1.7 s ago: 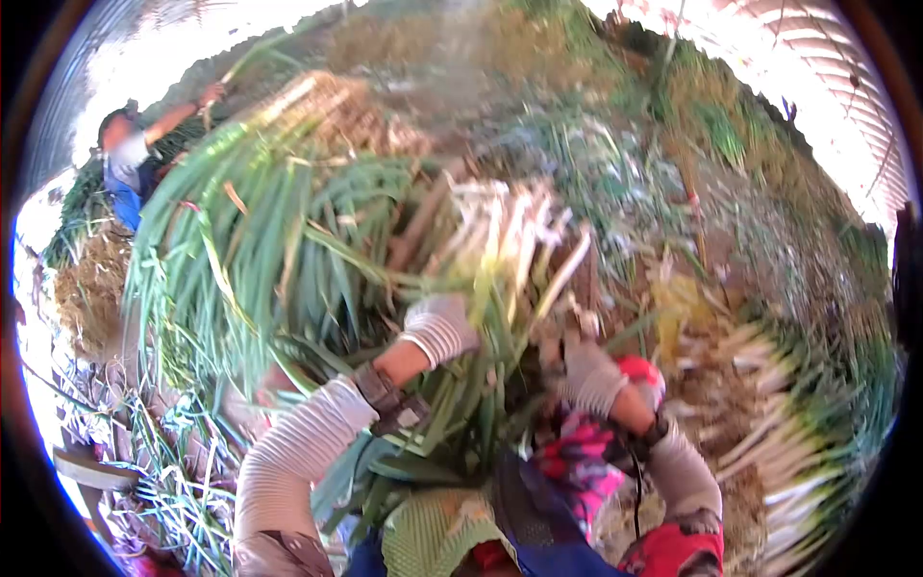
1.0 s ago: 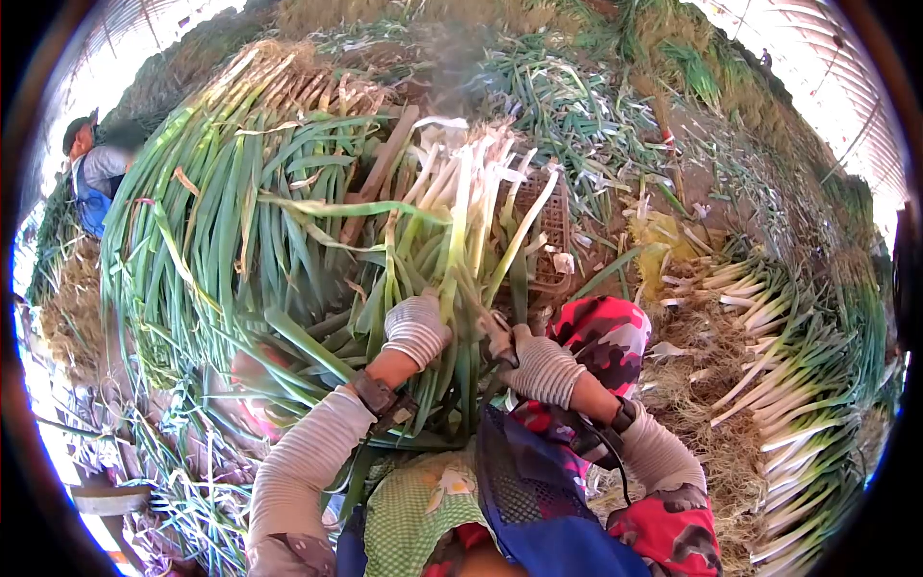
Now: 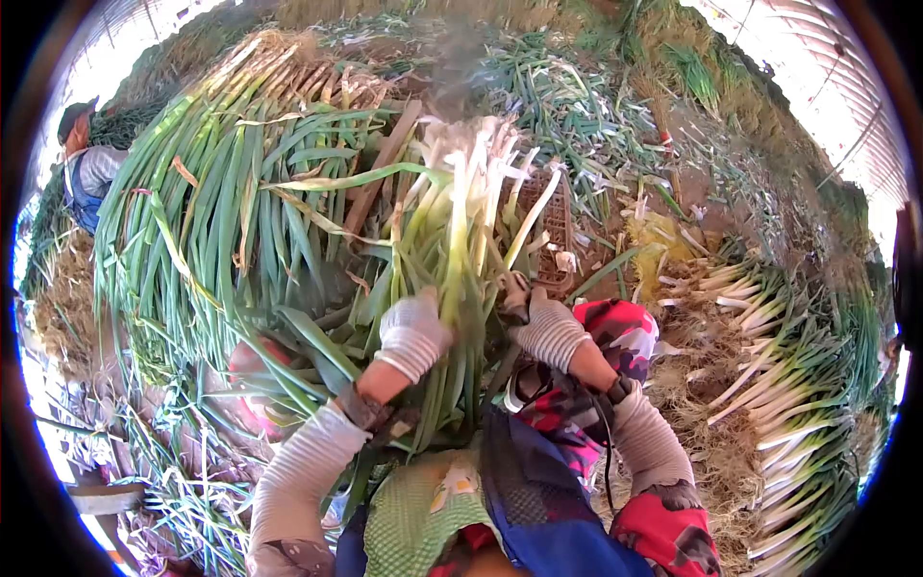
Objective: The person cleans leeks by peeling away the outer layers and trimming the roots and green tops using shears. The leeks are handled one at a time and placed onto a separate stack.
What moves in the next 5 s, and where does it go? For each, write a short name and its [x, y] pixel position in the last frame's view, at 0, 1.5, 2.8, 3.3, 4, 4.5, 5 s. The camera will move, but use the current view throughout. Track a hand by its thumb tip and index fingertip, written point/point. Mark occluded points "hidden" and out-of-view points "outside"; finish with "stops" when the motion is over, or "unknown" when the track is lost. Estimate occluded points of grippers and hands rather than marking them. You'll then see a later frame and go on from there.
metal shears: [515, 293] [524, 256] [471, 195] [490, 195] [431, 211] [380, 204] [344, 218]
leek: [456, 267] [449, 237] [448, 230] [459, 232] [461, 220] stops
leek: hidden hidden hidden hidden [207, 142] [207, 142] [250, 225]
bunch of leeks: hidden hidden hidden hidden [245, 175] [287, 198] [298, 221]
left hand: [450, 324]/[429, 307] [446, 255]/[425, 221] [451, 267]/[434, 250] [466, 258]/[449, 240] [235, 225]/[191, 215] [298, 297]/[283, 281] [242, 264]/[222, 250]
right hand: [517, 331]/[533, 310] [520, 307]/[546, 281] [472, 214]/[485, 218] [488, 226]/[491, 207] [441, 257]/[455, 234] [390, 254]/[401, 229] [352, 273]/[370, 241]

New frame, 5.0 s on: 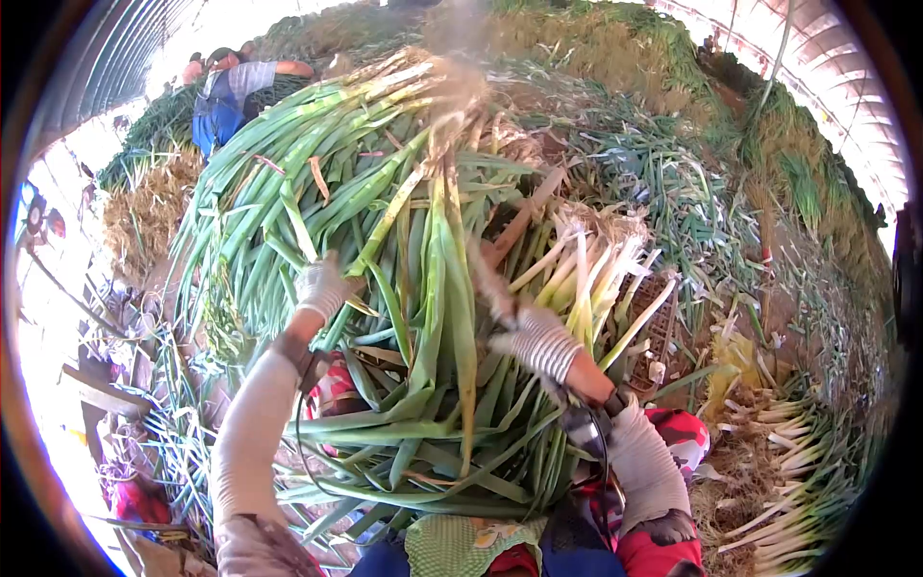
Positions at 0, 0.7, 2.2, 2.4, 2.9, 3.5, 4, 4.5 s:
metal shears: [493, 288] [574, 323] [600, 293] [592, 336] [604, 380] [541, 371] [532, 343] [584, 391]
leek: [375, 242] [468, 234] [568, 326] [570, 325] [569, 331] [569, 331] [569, 331] hidden
bunch of leeks: [444, 274] [444, 274] [444, 274] [444, 274] [462, 264] [488, 335] [491, 306] [562, 339]
left hand: [360, 282]/[342, 259] [467, 289]/[464, 264] [564, 375]/[555, 356] [561, 376]/[557, 356] [477, 310]/[478, 283] [478, 383]/[477, 358] [484, 321]/[465, 300] [553, 374]/[530, 336]
right hand: [488, 346]/[510, 318] [564, 372]/[590, 348] [596, 318]/[593, 310] [594, 364]/[597, 363] [606, 421]/[618, 405] [549, 421]/[570, 391] [537, 393]/[560, 369] [576, 431]/[605, 407]

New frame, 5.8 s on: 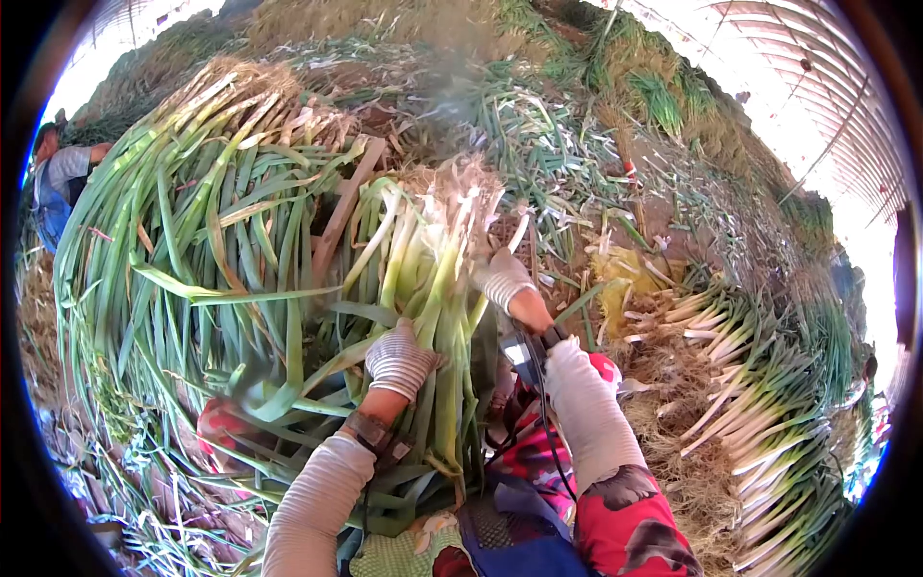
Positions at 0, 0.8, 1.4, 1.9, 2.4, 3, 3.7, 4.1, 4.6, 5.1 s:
metal shears: [476, 260] [469, 318] [458, 245] [473, 331] [451, 361] [426, 277] [436, 279] [421, 316] [383, 314] [401, 279]
bunch of leeks: [437, 296] [410, 301] [399, 288] [412, 316] hidden hidden hidden hidden hidden hidden
leek: [392, 267] [392, 267] [392, 267] [373, 282] [397, 294] [386, 297] [384, 275] [427, 282] hidden hidden
left hand: [439, 357]/[407, 331] [392, 366]/[376, 339] [376, 360]/[364, 339] [372, 306]/[367, 293] [398, 325]/[383, 306] [398, 338]/[396, 317] [391, 339]/[391, 310] [382, 322]/[382, 305] [375, 264]/[381, 260] [205, 230]/[182, 208]
right hand: [476, 270]/[484, 270] [478, 359]/[483, 338] [457, 275]/[456, 253] [484, 372]/[504, 348] [465, 394]/[477, 373] [435, 314]/[444, 296] [446, 305]/[449, 298] [449, 338]/[446, 315] [407, 361]/[418, 322] [400, 330]/[413, 290]

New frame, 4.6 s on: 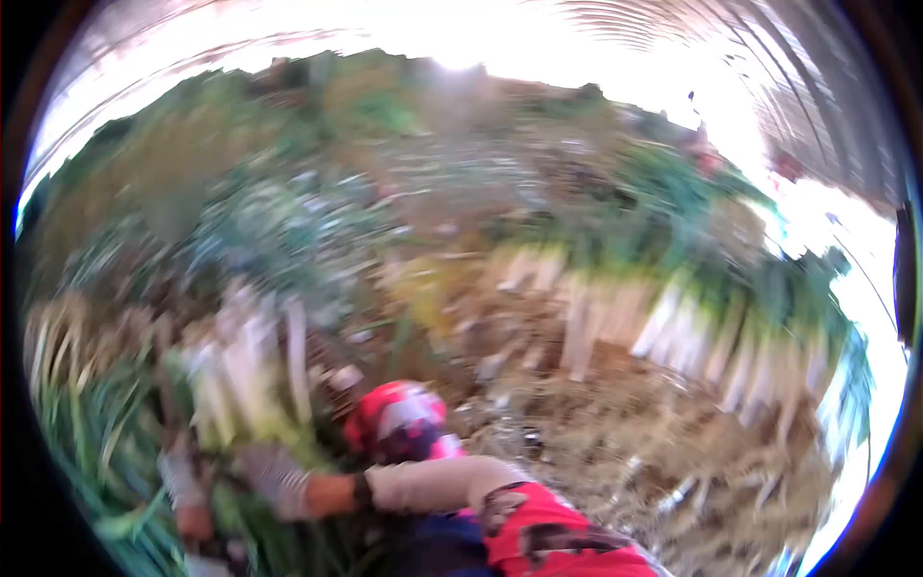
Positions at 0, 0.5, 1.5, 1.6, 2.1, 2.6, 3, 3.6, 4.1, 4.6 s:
metal shears: [219, 462] [215, 428] [262, 493] [257, 478] [221, 461] [225, 465] [235, 467] [207, 438] [301, 462] [285, 433]
leek: hidden [75, 448] [211, 464] [210, 466] [205, 463] [207, 466] [210, 466] [206, 457] [240, 442] [235, 431]
left hand: [186, 430]/[191, 424] [101, 472]/[79, 464] [260, 502]/[227, 494] [259, 503]/[226, 494] [256, 504]/[226, 493] [257, 506]/[228, 494] [257, 506]/[226, 490] [251, 506]/[220, 484] [280, 485]/[248, 450] [280, 483]/[246, 453]
right hand: [260, 484]/[245, 452] [237, 465]/[228, 430] [305, 515]/[286, 480] [298, 505]/[282, 474] [250, 485]/[246, 454] [256, 491]/[251, 460] [266, 490]/[250, 462] [231, 461]/[219, 441] [330, 494]/[331, 457] [310, 467]/[316, 440]

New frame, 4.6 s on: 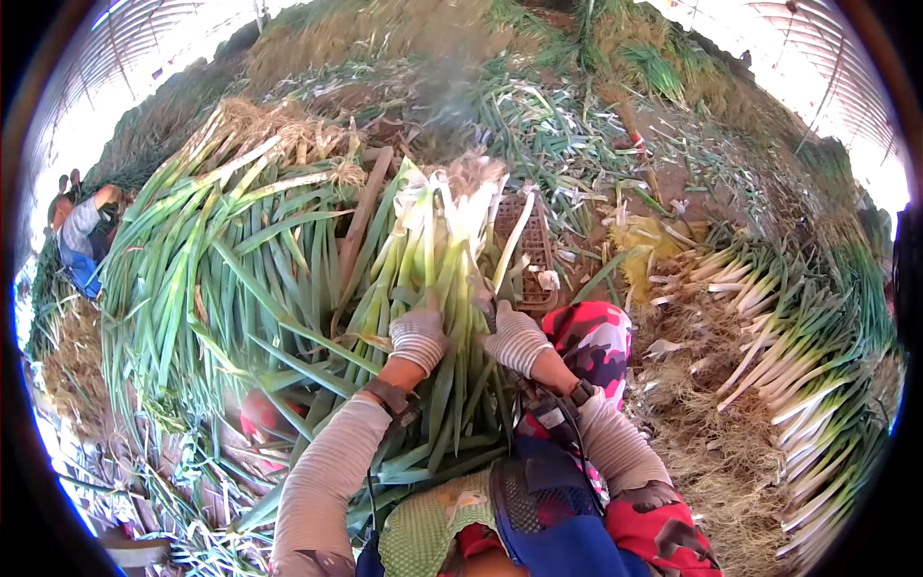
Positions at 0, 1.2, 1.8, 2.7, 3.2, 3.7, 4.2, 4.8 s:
metal shears: [482, 293] [462, 212] [412, 214] [250, 178] [370, 213] [421, 205] [393, 220] [403, 139]
leek: [428, 267] [412, 230] [420, 246] hidden hidden hidden hidden hidden
leek: hidden hidden [222, 159] [206, 172] [362, 238] [382, 216] [351, 210] [351, 190]
left hand: [439, 334]/[425, 291] [411, 290]/[397, 264] [453, 278]/[430, 259] [204, 199]/[190, 195] [373, 259]/[357, 270] [407, 252]/[377, 267] [353, 249]/[350, 263] [341, 229]/[329, 226]
right hand: [485, 335]/[505, 315] [447, 226]/[457, 212] [418, 229]/[417, 220] [236, 182]/[259, 186] [358, 220]/[392, 213] [417, 209]/[449, 214] [394, 226]/[423, 225] [377, 158]/[406, 149]

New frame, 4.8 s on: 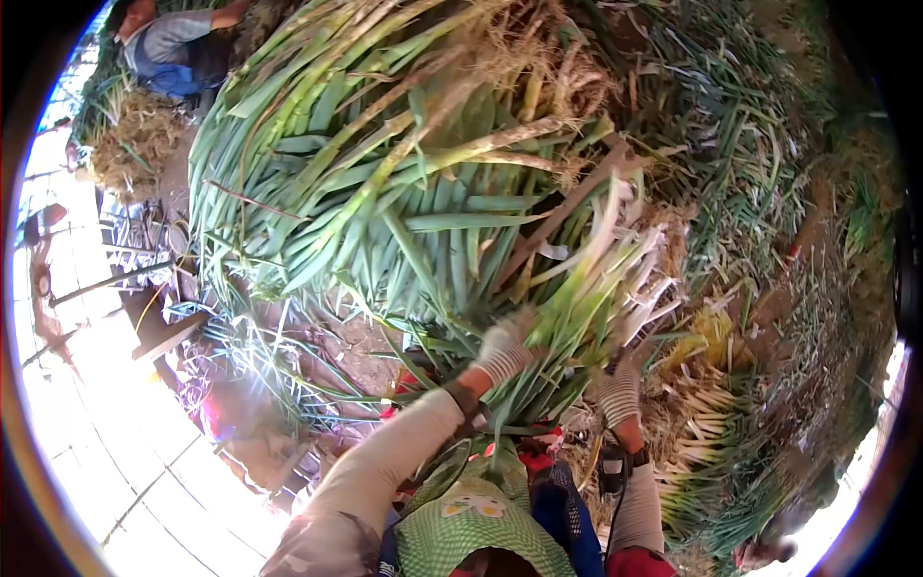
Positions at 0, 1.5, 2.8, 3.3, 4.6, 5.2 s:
metal shears: [627, 346] [557, 389] [551, 329] [594, 271] [488, 274] [542, 252]
leek: hidden [530, 291] [525, 288] [527, 264] hidden hidden
leek: hidden [435, 190] [435, 190] [435, 190] [434, 211] [507, 249]
left hand: [532, 351]/[523, 312] [527, 341]/[508, 307] [512, 313]/[519, 311] [507, 316]/[504, 281] [420, 249]/[409, 218] [512, 305]/[498, 272]
right hand: [596, 359]/[623, 343] [548, 433]/[570, 408] [542, 369]/[565, 345] [580, 294]/[601, 284] [474, 302]/[498, 284] [529, 286]/[554, 271]

